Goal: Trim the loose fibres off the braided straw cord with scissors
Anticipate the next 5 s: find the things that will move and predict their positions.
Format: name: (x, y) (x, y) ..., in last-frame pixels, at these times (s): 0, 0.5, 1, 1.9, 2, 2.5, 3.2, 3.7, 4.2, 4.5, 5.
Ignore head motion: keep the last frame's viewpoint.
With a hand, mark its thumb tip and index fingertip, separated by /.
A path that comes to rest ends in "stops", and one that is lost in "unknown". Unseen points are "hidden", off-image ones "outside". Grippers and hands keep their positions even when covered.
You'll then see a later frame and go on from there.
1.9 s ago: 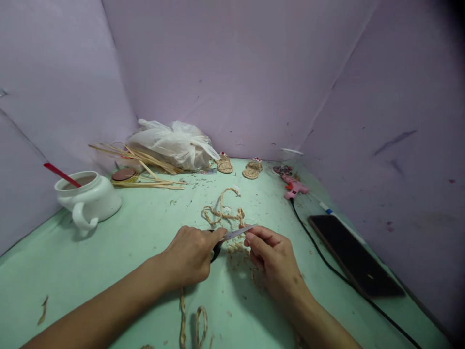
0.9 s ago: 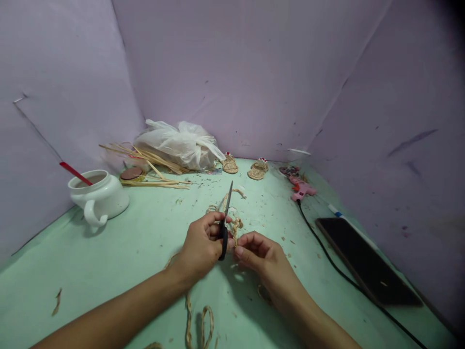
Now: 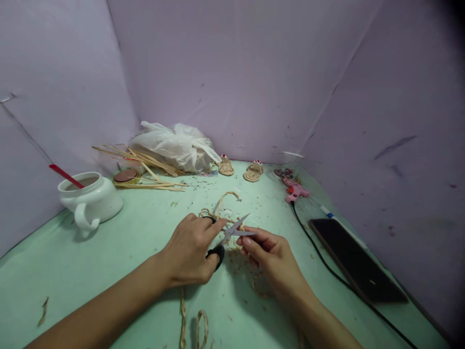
black-handled scissors: (228, 234) (229, 236) (228, 242) (223, 226) (223, 226) (228, 237) (225, 236) (207, 217) (213, 216) (214, 213) (212, 208)
braided straw cord: (240, 227) (238, 226) (236, 229) (242, 224) (242, 225) (236, 227) (235, 224) (232, 227) (224, 245) (224, 242) (230, 231)
left hand: (212, 252)/(228, 223) (212, 254)/(229, 226) (211, 261)/(233, 241) (210, 243)/(225, 227) (210, 244)/(225, 228) (210, 254)/(227, 226) (205, 248)/(225, 226) (220, 223)/(213, 219) (228, 233)/(217, 217) (228, 235)/(218, 218) (222, 225)/(216, 215)
right hand: (240, 237)/(236, 228) (240, 241)/(234, 241) (240, 243)/(237, 252) (244, 236)/(239, 225) (244, 238)/(238, 228) (245, 248)/(240, 237) (247, 244)/(242, 234) (239, 243)/(231, 232) (227, 253)/(222, 262) (225, 256)/(229, 263) (233, 244)/(235, 245)

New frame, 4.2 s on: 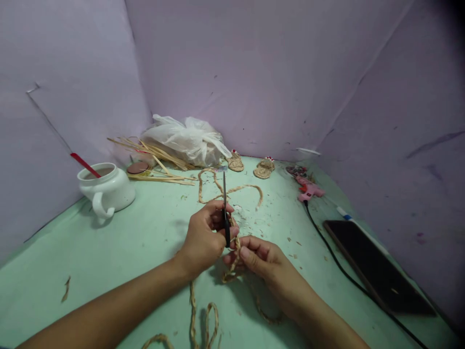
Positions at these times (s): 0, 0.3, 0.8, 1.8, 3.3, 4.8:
black-handled scissors: (225, 210) (226, 208) (223, 202) (238, 233) (216, 205) (241, 232)
braided straw cord: (236, 240) (236, 237) (241, 226) (255, 221) (234, 238) (253, 215)
left hand: (240, 228)/(229, 212) (240, 230)/(230, 213) (233, 220)/(227, 210) (218, 245)/(238, 224) (234, 220)/(222, 206) (229, 251)/(238, 223)
right hand: (239, 249)/(233, 257) (236, 251)/(240, 258) (245, 240)/(246, 241) (256, 238)/(256, 232) (239, 255)/(234, 249) (255, 232)/(254, 229)

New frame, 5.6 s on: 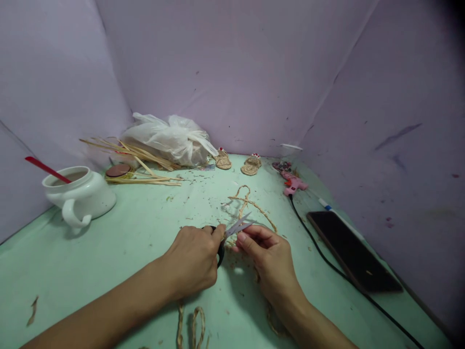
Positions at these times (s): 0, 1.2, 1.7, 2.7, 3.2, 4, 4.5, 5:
black-handled scissors: (227, 233) (199, 203) (224, 221) (225, 235) (214, 213) (186, 198) (143, 172) (146, 171)
braided straw cord: (240, 211) (225, 218) (239, 212) (235, 216) (234, 221) (220, 223) (204, 222) (240, 217)
left hand: (210, 255)/(224, 233) (216, 215)/(206, 205) (214, 241)/(224, 229) (208, 254)/(225, 229) (211, 233)/(219, 223) (201, 206)/(193, 194) (158, 182)/(151, 170) (165, 174)/(153, 169)
right hand: (237, 234)/(239, 233) (228, 250)/(226, 227) (242, 225)/(242, 226) (238, 235)/(237, 234) (239, 229)/(237, 224) (233, 236)/(227, 228) (230, 244)/(224, 243) (245, 224)/(240, 223)

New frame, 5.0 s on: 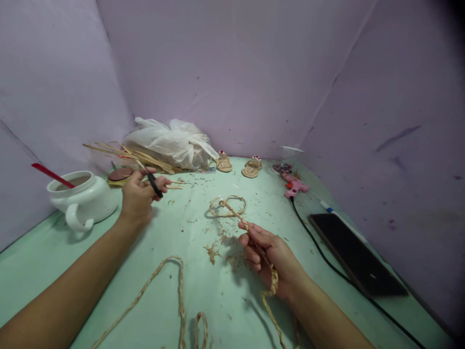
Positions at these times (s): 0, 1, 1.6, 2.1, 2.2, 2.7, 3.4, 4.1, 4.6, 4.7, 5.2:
black-handled scissors: (148, 174) (218, 224) (195, 200) (205, 203) (214, 214) (223, 233) (220, 234) (217, 222) (221, 227) stops
braided straw cord: (241, 220) (230, 234) (217, 226) (225, 230) (233, 224) (237, 219) (236, 220) (240, 219) stops
left hand: (167, 178)/(155, 173) (239, 241)/(226, 227) (213, 213)/(199, 199) (217, 220)/(210, 211) (217, 236)/(216, 223) (208, 250)/(222, 224) (201, 249)/(224, 229) (209, 240)/(218, 222) (207, 246)/(219, 219) (206, 245)/(219, 219) (202, 246)/(222, 224)
right hand: (246, 227)/(242, 226) (248, 221)/(221, 219) (234, 237)/(221, 243) (229, 245)/(225, 243) (236, 239)/(231, 235) (242, 235)/(239, 231) (242, 236)/(239, 239) (245, 232)/(240, 223) stops

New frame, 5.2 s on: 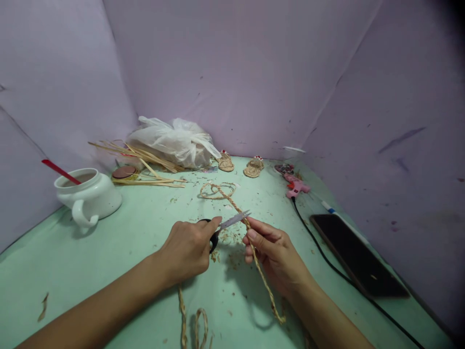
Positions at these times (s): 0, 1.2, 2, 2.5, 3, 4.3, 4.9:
black-handled scissors: (221, 226) (196, 203) (190, 198) (234, 229) (242, 239) (225, 226) (217, 215)
braided straw cord: (243, 215) (218, 236) (220, 236) (236, 240) (249, 239) (246, 232) (243, 229)
left hand: (204, 243)/(224, 222) (211, 212)/(203, 201) (207, 209)/(198, 197) (238, 252)/(225, 207) (241, 262)/(237, 223) (208, 243)/(222, 219) (210, 232)/(222, 222)
right hand: (247, 231)/(242, 219) (228, 255)/(217, 251) (232, 257)/(220, 249) (237, 240)/(230, 232) (250, 226)/(248, 214) (242, 233)/(241, 224) (244, 231)/(239, 224)

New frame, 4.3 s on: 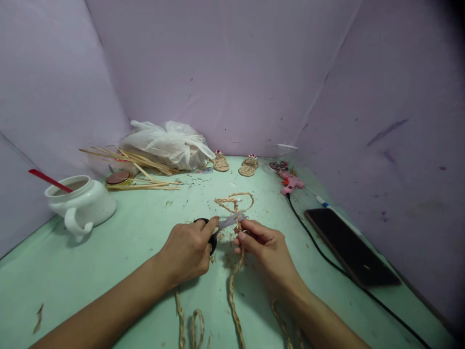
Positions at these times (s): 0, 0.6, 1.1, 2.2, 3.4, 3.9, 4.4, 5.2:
black-handled scissors: (220, 226) (212, 216) (174, 197) (222, 230) (219, 237) (204, 212) (189, 201) (203, 220)
braided straw cord: (240, 231) (237, 228) (235, 228) (251, 235) (248, 238) (227, 236) (224, 234) (244, 216)
left hand: (204, 244)/(217, 219) (205, 233)/(216, 222) (185, 203)/(171, 184) (208, 248)/(220, 222) (198, 252)/(212, 245) (204, 224)/(210, 216) (195, 203)/(196, 206) (211, 227)/(213, 226)
right hand: (236, 233)/(234, 223) (238, 230)/(233, 223) (238, 247)/(233, 238) (240, 237)/(240, 225) (238, 241)/(244, 211) (231, 249)/(230, 238) (231, 250)/(229, 238) (242, 225)/(236, 222)

